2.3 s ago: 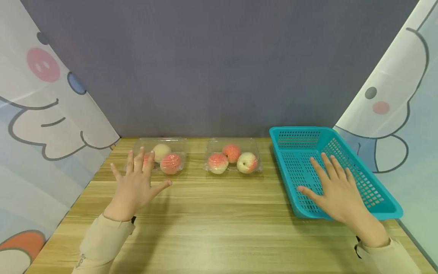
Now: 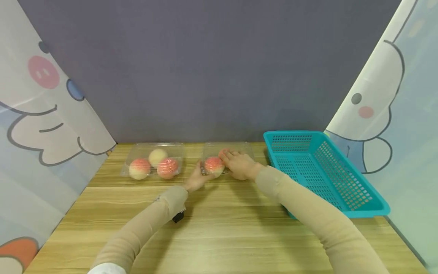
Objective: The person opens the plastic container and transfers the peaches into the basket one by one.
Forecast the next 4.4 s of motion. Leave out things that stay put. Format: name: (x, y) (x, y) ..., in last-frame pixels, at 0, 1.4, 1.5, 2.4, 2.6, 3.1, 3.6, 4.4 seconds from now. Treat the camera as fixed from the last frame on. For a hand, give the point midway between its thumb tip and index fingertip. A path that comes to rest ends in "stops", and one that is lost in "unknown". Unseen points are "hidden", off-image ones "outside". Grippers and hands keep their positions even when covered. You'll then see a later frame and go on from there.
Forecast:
right hand: (221, 165) (212, 168) (212, 168) (210, 167) (210, 167) (212, 166) (214, 166) (228, 166)

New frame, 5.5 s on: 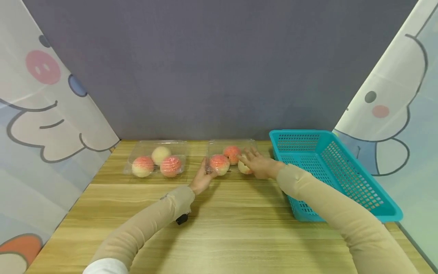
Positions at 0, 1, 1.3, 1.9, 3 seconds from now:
right hand: (247, 163) (246, 164) (248, 161) (248, 158) (253, 128)

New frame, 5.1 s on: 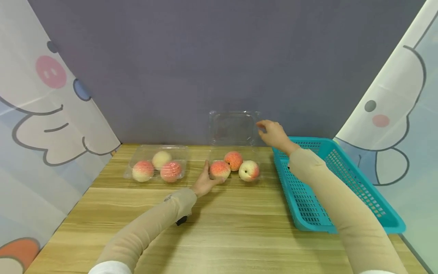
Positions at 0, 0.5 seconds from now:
right hand: (259, 128) (250, 153)

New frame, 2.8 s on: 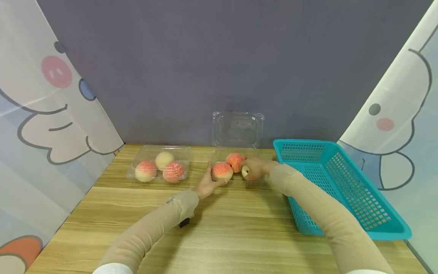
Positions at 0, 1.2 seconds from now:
pale yellow peach: (248, 171) (256, 160)
right hand: (243, 177) (251, 164)

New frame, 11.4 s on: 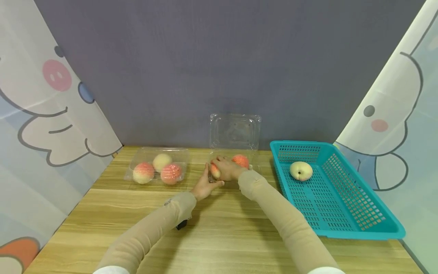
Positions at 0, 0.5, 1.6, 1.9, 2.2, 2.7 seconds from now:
pink and yellow peach: (217, 170) (217, 168) (230, 159) (239, 159) (249, 160) (267, 161)
right hand: (210, 173) (211, 171) (225, 162) (234, 161) (246, 162) (264, 164)

